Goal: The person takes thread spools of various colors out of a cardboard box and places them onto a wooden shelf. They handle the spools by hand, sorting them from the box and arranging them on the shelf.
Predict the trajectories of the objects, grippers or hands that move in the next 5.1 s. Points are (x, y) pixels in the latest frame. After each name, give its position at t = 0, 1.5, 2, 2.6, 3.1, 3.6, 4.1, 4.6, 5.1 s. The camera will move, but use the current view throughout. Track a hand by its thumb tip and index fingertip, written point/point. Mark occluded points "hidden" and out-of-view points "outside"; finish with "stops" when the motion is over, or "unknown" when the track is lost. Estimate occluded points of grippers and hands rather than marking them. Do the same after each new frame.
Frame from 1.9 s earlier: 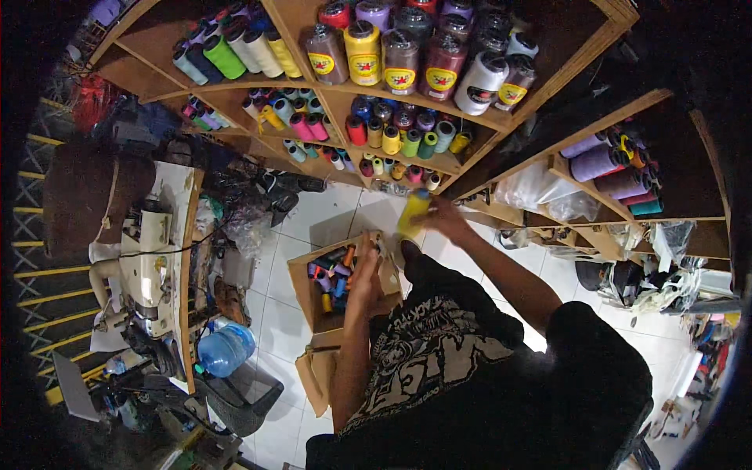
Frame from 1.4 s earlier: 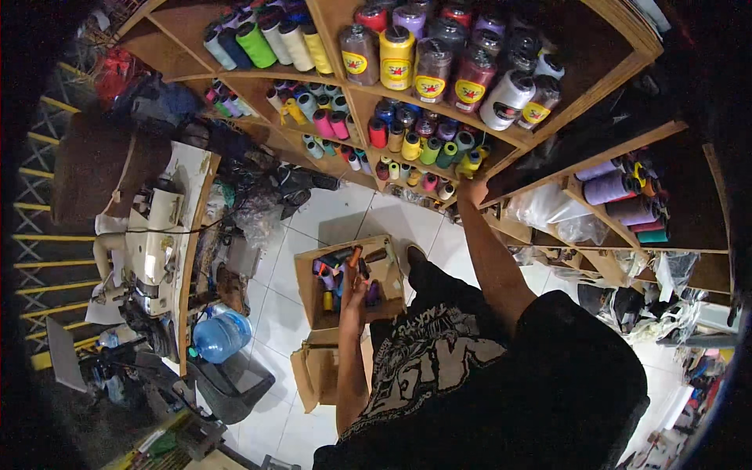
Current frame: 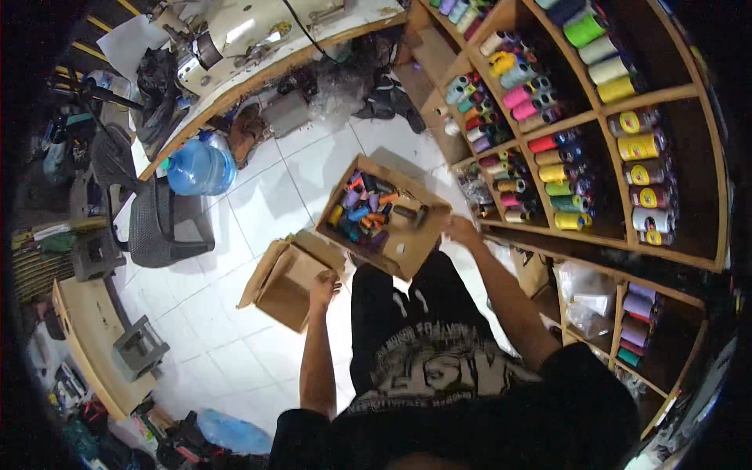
large orange thread spool: hidden (352, 153) (363, 155) (368, 154) (359, 156) (342, 160) (356, 138) (395, 54) outside
maroon thread spool: hidden hidden hidden hidden hidden hidden (353, 166) (368, 91) outside
dark purple thread spool: hidden hidden hidden hidden hidden hidden (346, 186) (356, 129) (375, 39)
teal thread spool: hidden hidden hidden hidden hidden hidden hidden (374, 88) (402, 12)
bright blue thread spool: hidden (337, 163) (337, 177) (336, 192) (325, 182) (330, 187) (331, 169) (339, 106) (358, 23)
left hand: (331, 269)/(333, 269) (337, 178)/(329, 171) (339, 179)/(328, 172) (344, 195)/(346, 190) (337, 187)/(332, 188) (342, 183)/(327, 185) (337, 175)/(340, 177) (335, 105)/(360, 99) (354, 16)/(383, 17)
right hand: (440, 226)/(442, 221) (361, 156)/(359, 145) (359, 165)/(362, 156) (362, 162)/(369, 161) (358, 167)/(360, 168) (344, 171)/(340, 170) (359, 157)/(361, 149) (389, 79)/(392, 76) outside

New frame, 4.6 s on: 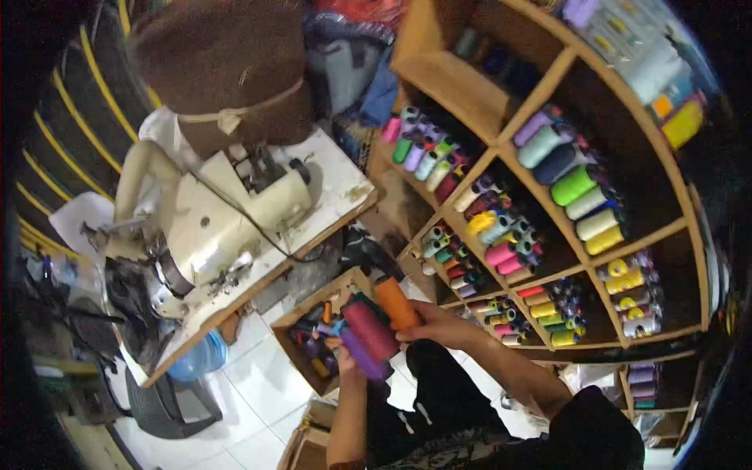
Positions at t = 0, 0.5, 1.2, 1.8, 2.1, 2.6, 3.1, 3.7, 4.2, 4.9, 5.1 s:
large orange thread spool: (396, 304) (475, 109) (459, 51) (452, 38) stops
maroon thread spool: (370, 329) (378, 250) (348, 184) (367, 139) (388, 122) (460, 52) (461, 54) (468, 44) stops
dark purple thread spool: (362, 354) (377, 268) (352, 162) (367, 136) (386, 134) (365, 136) (340, 160) (355, 98) (399, 84) (414, 83) (417, 81)
teal thread spool: (367, 305) (386, 232) (353, 175) (352, 143) (352, 130) (357, 141) (328, 167) (331, 124) (307, 178) (297, 262) (298, 267)
bright blue thread spool: (336, 329) (341, 255) (334, 200) (330, 155) (342, 154) (321, 156) (294, 184) (309, 159) (310, 216) (305, 296) (305, 300)
left hand: (335, 335)/(354, 316) (339, 259)/(365, 239) (336, 167)/(330, 171) (331, 161)/(342, 152) (350, 153)/(357, 148) (321, 157)/(335, 149) (300, 191)/(311, 181) (327, 148)/(318, 145) (306, 192)/(298, 182) (298, 280)/(291, 269) (300, 284)/(293, 271)
right hand: (397, 336)/(391, 312) (454, 124)/(459, 115) (445, 62)/(455, 69) (394, 89)/(396, 90) (397, 117)/(393, 111) (462, 51)/(463, 53) (449, 57)/(461, 59) (350, 145)/(352, 110) (404, 87)/(380, 81) (412, 64)/(384, 62) (414, 64)/(389, 59)

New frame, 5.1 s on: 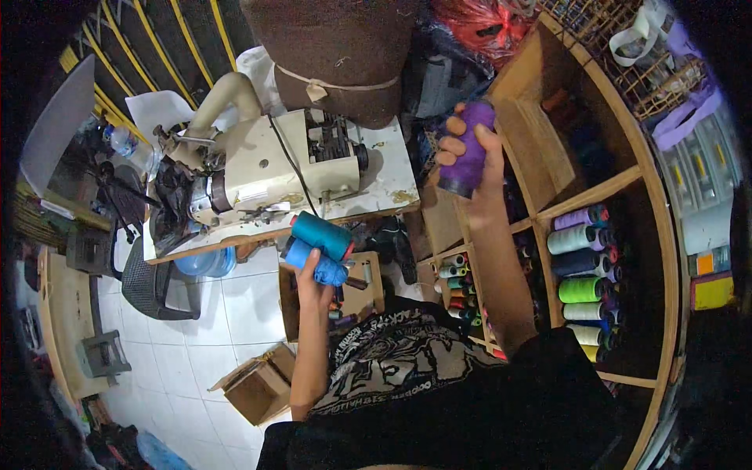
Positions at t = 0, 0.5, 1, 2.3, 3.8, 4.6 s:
dark purple thread spool: (468, 148) (530, 135) (576, 126) (570, 130) stops
teal thread spool: (322, 236) (326, 237) (343, 225) (505, 131) hidden hidden
bright blue thread spool: (315, 263) (323, 264) (331, 245) (380, 196) (411, 156) (526, 135)
left hand: (316, 251)/(317, 237) (318, 252)/(324, 238) (332, 240)/(333, 228) (388, 198)/(380, 171) (406, 139)/(414, 139) (508, 155)/(516, 130)
right hand: (481, 126)/(464, 110) (540, 121)/(533, 118) (575, 125)/(575, 137) (512, 137)/(508, 139) (478, 148)/(477, 136) (534, 171)/(515, 173)

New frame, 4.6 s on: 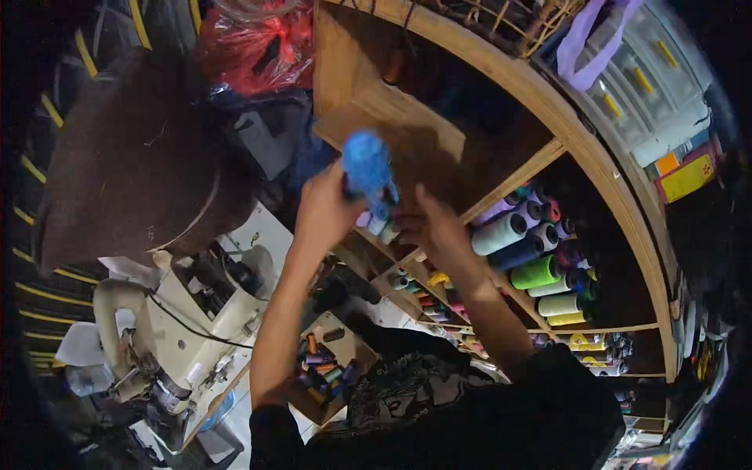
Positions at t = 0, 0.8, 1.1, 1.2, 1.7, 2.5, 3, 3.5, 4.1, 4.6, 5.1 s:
bright blue thread spool: (368, 168) (467, 103) stops
lavender thread spool: hidden hidden hidden hidden hidden (309, 370) (299, 364) (302, 369) (302, 397) (284, 432) (302, 381)
lavender thread spool: hidden hidden hidden hidden hidden (302, 372) (305, 367) (305, 369) (320, 390) (286, 405) hidden
dark gray thread spool: hidden hidden hidden hidden hidden hidden hidden (297, 353) (308, 378) (277, 395) (289, 352)
left hand: (364, 201)/(354, 164) (455, 114)/(446, 109) (455, 121)/(450, 120) (455, 123)/(451, 123) (347, 323)/(346, 322) (310, 374)/(299, 379) (296, 364)/(300, 360) (293, 367)/(298, 362) (320, 386)/(318, 379) (287, 403)/(286, 381) (275, 369)/(270, 323)
right hand: (403, 202)/(385, 209) (423, 295)/(416, 286) (422, 297)/(415, 291) (424, 298)/(418, 292) (371, 317)/(369, 313) (317, 368)/(295, 351) (310, 354)/(301, 347) (308, 361)/(297, 352) (321, 391)/(296, 370) (292, 417)/(266, 388) (335, 290)/(314, 290)

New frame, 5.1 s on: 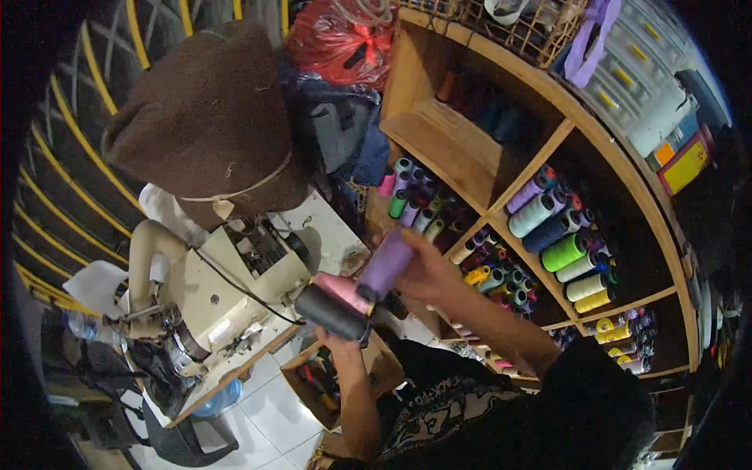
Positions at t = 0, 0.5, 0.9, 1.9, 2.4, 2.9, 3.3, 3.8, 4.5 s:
lavender thread spool: (387, 263) (473, 137) (518, 143) (508, 128) stops
lavender thread spool: hidden hidden hidden (310, 287) (340, 243) (337, 263) (332, 265) (336, 257) (369, 217)
dark gray thread spool: (333, 314) (329, 275) (319, 282) (323, 275) (386, 139) (439, 102) (430, 99) (437, 93) (432, 89)
light pink thread spool: (343, 291) (346, 251) (336, 260) (334, 254) (350, 217) (342, 240) (335, 238) (341, 229) (443, 104)
left hand: (315, 327)/(317, 285) (314, 280)/(329, 242) (294, 276)/(322, 249) (313, 283)/(324, 263) (335, 244)/(334, 223) (331, 262)/(328, 249) (314, 267)/(313, 251) (317, 261)/(312, 239) (362, 222)/(339, 195)
right hand: (401, 236)/(379, 238) (477, 139)/(472, 139) (503, 141)/(503, 147) (429, 153)/(427, 153) (399, 140)/(389, 137) (452, 90)/(451, 87) (426, 100)/(437, 104) (417, 107)/(428, 110) (439, 106)/(435, 106)

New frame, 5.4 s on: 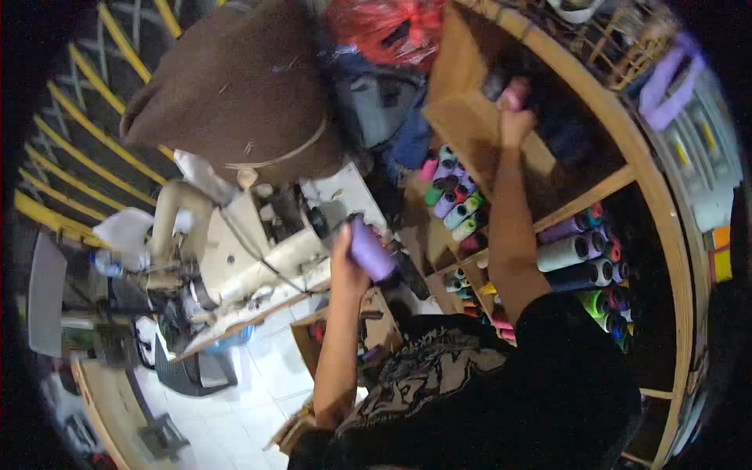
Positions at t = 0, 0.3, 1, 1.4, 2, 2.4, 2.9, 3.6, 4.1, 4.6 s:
lavender thread spool: (369, 249) (371, 205) (518, 116) (530, 105) (525, 109) (525, 109) hidden hidden hidden hidden
small mint green thread spool: hidden hidden hidden hidden hidden (349, 346) (349, 346) (358, 346) (376, 355) (379, 365)
left hand: (351, 228)/(366, 216) (333, 201)/(358, 185) (498, 151)/(490, 124) (511, 124)/(512, 114) (509, 114)/(508, 115) (422, 264)/(422, 259) (349, 363)/(343, 363) (344, 348)/(337, 341) (353, 360)/(347, 349) (356, 369)/(350, 356)
right hand: (508, 98)/(521, 110) (408, 205)/(409, 177) (494, 186)/(521, 154) (497, 234)/(504, 209) (510, 246)/(508, 234) (426, 280)/(417, 274) (359, 340)/(356, 330) (359, 350)/(352, 337) (378, 358)/(373, 348) (376, 367)/(378, 356)

